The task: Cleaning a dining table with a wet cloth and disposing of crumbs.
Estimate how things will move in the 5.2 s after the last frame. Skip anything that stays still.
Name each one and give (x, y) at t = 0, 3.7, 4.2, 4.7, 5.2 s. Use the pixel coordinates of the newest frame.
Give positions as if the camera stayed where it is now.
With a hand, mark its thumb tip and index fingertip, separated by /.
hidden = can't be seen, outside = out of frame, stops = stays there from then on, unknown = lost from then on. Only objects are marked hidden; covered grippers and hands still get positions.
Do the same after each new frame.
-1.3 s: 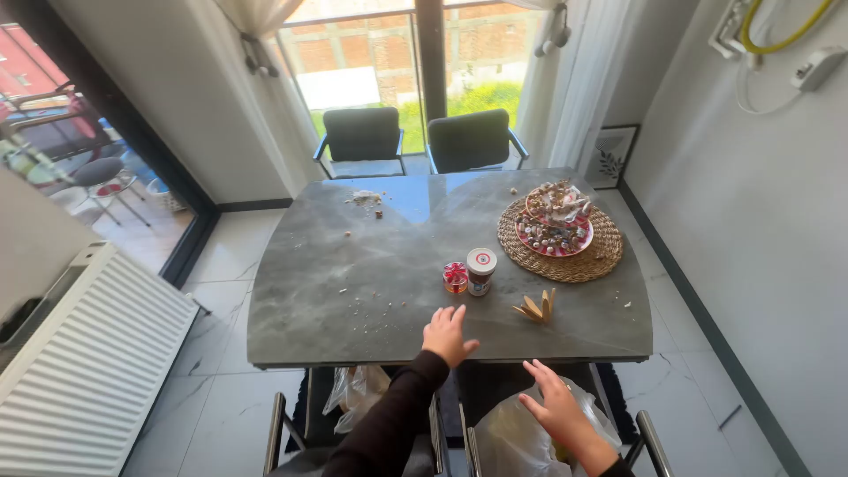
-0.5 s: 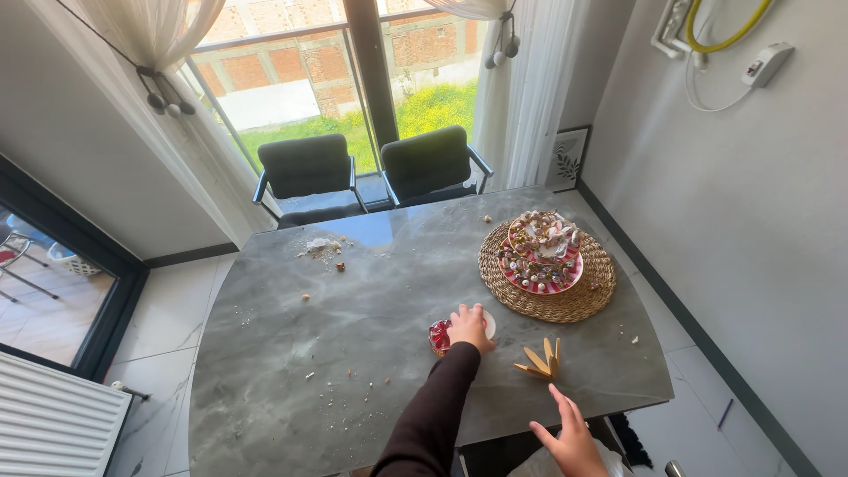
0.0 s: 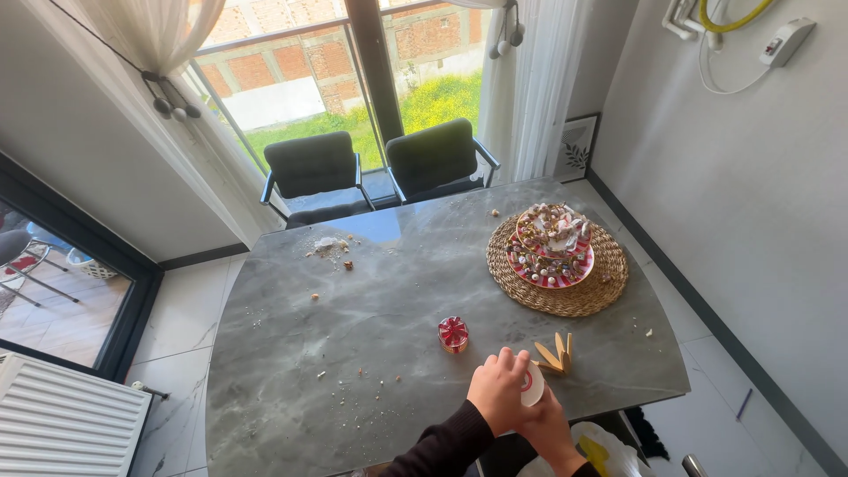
wooden bunny-ear ornaments: (555, 356) (555, 356) (549, 377) (630, 423) outside
left hand: (543, 400)/(523, 352) (601, 367)/(597, 347) (542, 371)/(536, 361) (614, 421)/(608, 379) outside

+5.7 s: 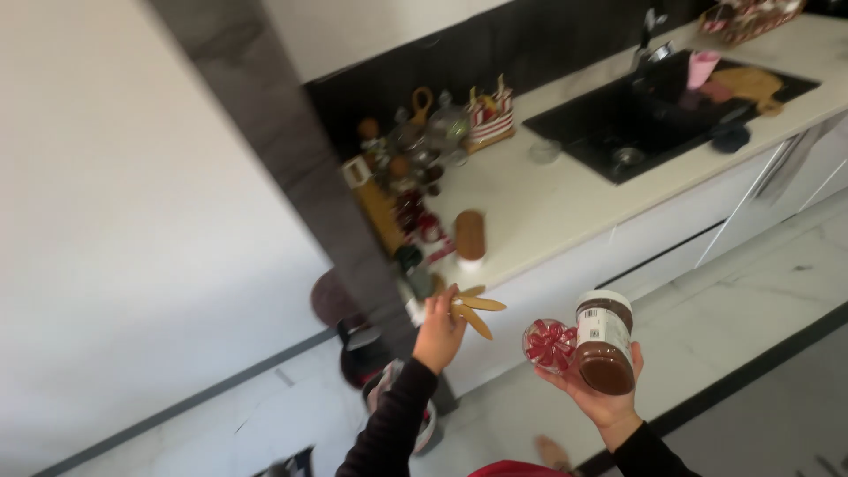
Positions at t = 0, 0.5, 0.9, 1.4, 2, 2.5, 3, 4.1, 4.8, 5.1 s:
Nutella jar with white lid: (604, 342) (631, 231) (606, 209) (603, 203) (584, 204) (577, 193) hidden hidden hidden hidden
small jar with red striped lid: (550, 344) (587, 242) (568, 219) (560, 219) (556, 225) (550, 217) hidden hidden hidden hidden
wooden bunny-ear ornaments: (473, 309) (519, 232) (511, 221) (511, 221) (511, 221) (511, 221) hidden hidden hidden hidden
left hand: (460, 321)/(453, 288) (516, 243)/(503, 224) (564, 219)/(546, 195) (568, 235)/(561, 206) (561, 240)/(550, 211) (495, 268)/(475, 243) outside outside outside outside
right hand: (638, 339)/(575, 324) (659, 222)/(605, 228) (633, 195)/(589, 204) (629, 194)/(594, 197) (573, 217)/(585, 203) (575, 208)/(590, 193) (362, 387)/(344, 370) outside outside outside

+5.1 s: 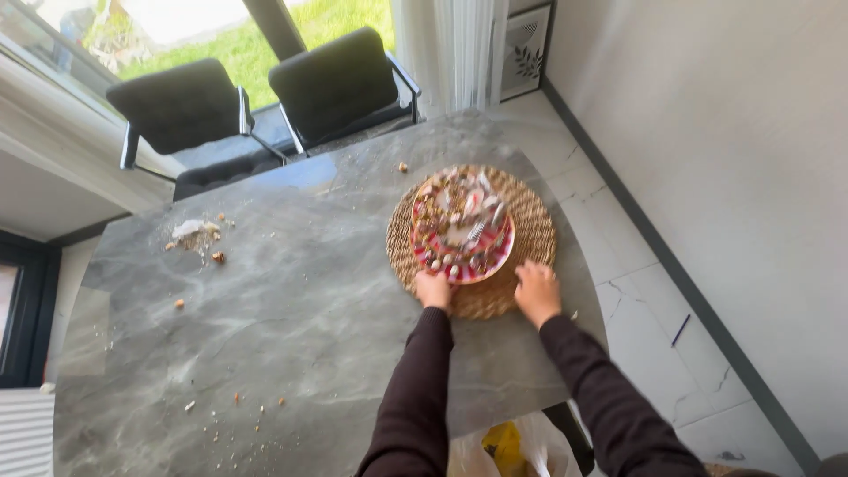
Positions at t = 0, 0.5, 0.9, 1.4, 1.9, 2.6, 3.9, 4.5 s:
red striped two-tier candy stand: (461, 227) (433, 327) (425, 357) (417, 383) outside outside outside outside
round woven placemat: (472, 242) (448, 338) (444, 356) (453, 342) (472, 353) outside outside outside
left hand: (442, 272)/(442, 263) (406, 369)/(399, 360) (407, 397)/(400, 386) (399, 429)/(389, 412) outside outside outside outside
right hand: (519, 285)/(517, 269) (502, 382)/(492, 376) (484, 379)/(485, 363) (514, 344)/(538, 332) (531, 381)/(537, 359) outside/(335, 473) outside outside

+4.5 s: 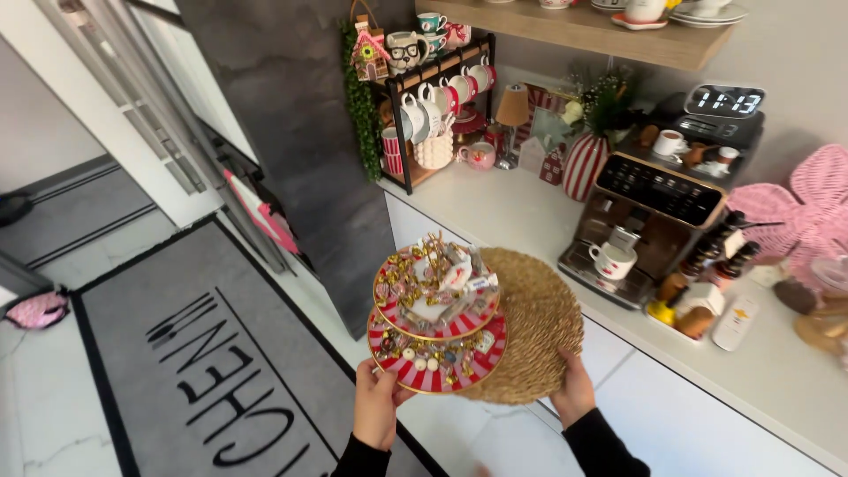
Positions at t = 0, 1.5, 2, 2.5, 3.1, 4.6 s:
red striped two-tier candy stand: (436, 318) (573, 411) (559, 362) hidden hidden hidden
round woven placemat: (506, 326) (563, 444) (548, 390) (548, 390) hidden hidden
left hand: (392, 368)/(388, 357) (517, 416)/(519, 402) (510, 377)/(511, 368) unknown
right hand: (562, 348)/(553, 335) outside outside outside outside unknown

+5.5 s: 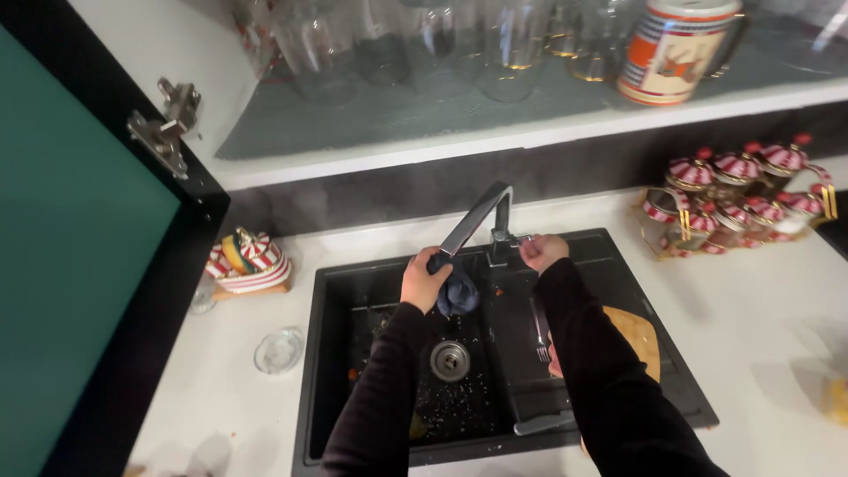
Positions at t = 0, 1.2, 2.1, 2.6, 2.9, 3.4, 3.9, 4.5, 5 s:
dark gray cleaning cloth: (454, 288) (464, 294) (464, 292) (466, 283) (460, 286) (449, 280) (445, 313) (439, 321) (436, 341)
left hand: (448, 267)/(438, 249) (466, 296)/(457, 283) (476, 278)/(455, 267) (469, 271)/(448, 261) (465, 267)/(450, 254) (459, 271)/(437, 249) (438, 293)/(433, 283) (445, 301)/(459, 297) (443, 325)/(443, 329)
right hand: (536, 237)/(535, 233) (473, 244)/(463, 245) (475, 261)/(453, 274) (473, 267)/(472, 263) (523, 226)/(540, 225) (484, 266)/(476, 287) (459, 291)/(445, 312) (432, 335)/(426, 338) (421, 360)/(424, 362)

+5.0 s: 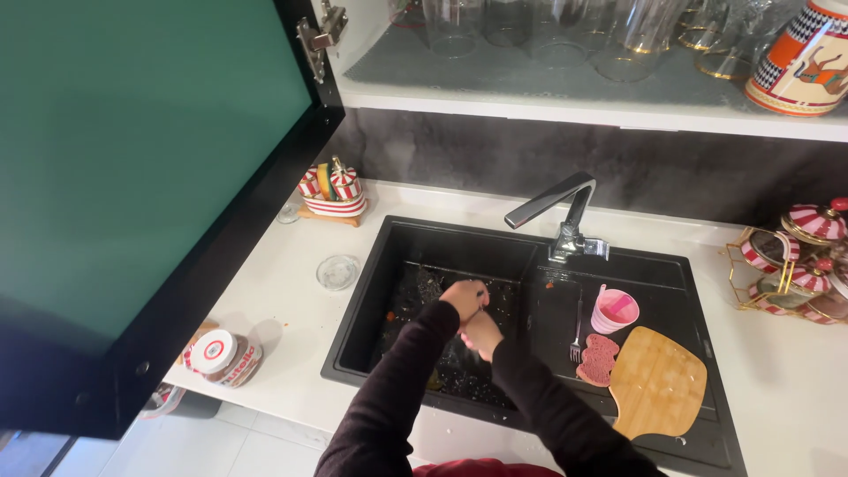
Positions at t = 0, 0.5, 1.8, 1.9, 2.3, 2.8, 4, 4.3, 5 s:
dark gray cleaning cloth: (474, 311) hidden outside outside outside outside outside outside outside
left hand: (486, 294)/(486, 298) (476, 320)/(476, 319) outside outside outside outside outside outside outside
right hand: (456, 321)/(458, 322) (457, 341)/(455, 333) outside outside outside outside outside outside outside

